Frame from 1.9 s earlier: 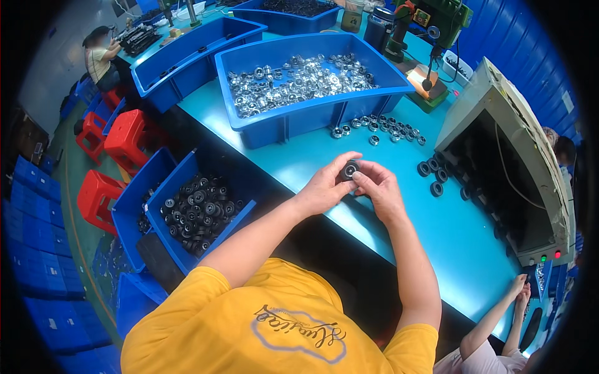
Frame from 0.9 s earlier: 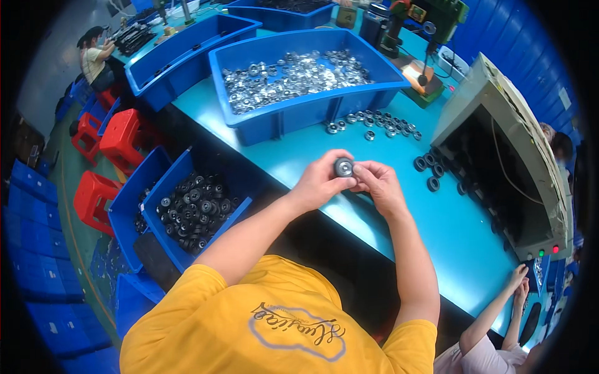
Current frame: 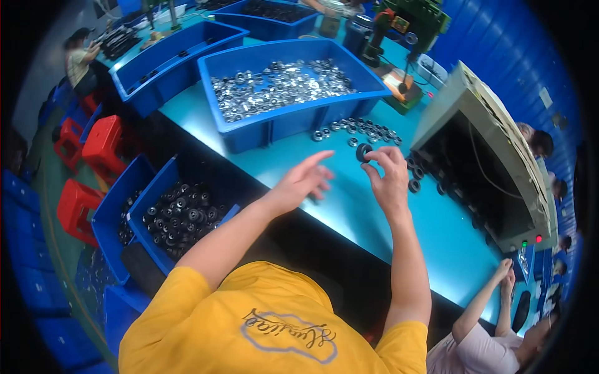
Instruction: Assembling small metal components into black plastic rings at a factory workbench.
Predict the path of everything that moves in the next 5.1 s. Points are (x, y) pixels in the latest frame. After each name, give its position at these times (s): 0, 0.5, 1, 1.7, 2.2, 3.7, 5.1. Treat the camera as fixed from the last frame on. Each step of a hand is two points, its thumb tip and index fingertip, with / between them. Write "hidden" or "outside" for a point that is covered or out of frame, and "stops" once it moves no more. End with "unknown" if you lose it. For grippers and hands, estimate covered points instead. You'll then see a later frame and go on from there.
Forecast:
black plastic ring: (364, 152) (321, 164) (318, 164) (328, 166) stops
shiny metal hub: (353, 142) (353, 143) (349, 160) (350, 164) (346, 166) (343, 166) hidden
left hand: (325, 171)/(333, 159) (312, 150)/(335, 154) (312, 153)/(333, 157) (327, 171)/(331, 156) (332, 183)/(331, 157) (330, 181)/(330, 156) (331, 178)/(331, 153)
right hand: (365, 168)/(369, 159) (355, 148)/(358, 136) (349, 167)/(351, 157) (346, 171)/(349, 160) (344, 171)/(346, 160) (340, 174)/(341, 162) (338, 173)/(334, 173)

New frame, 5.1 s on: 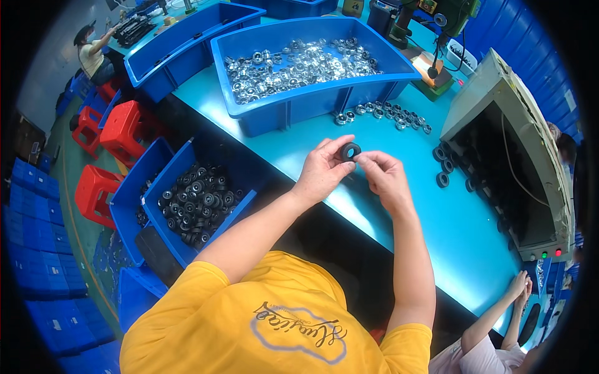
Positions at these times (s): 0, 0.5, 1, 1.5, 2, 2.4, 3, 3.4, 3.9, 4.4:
shiny metal hub: hidden hidden hidden (374, 163) (363, 153) (365, 154) (364, 154) (357, 156) (356, 156) (346, 156)
left hand: (354, 166)/(355, 138) (357, 169)/(362, 147) (356, 169)/(354, 167) (351, 160)/(354, 162) (330, 139)/(342, 146) (331, 138)/(343, 147) (332, 139)/(343, 147) (340, 145)/(347, 149) (347, 153)/(355, 144) (348, 155)/(352, 148)
right hand: (361, 161)/(357, 161) (363, 161)/(364, 163) (365, 159)/(362, 163) (358, 161)/(361, 167) (362, 159)/(362, 143) (361, 160)/(363, 146) (364, 161)/(363, 147) (352, 166)/(360, 152) (352, 165)/(361, 153) (346, 171)/(349, 149)

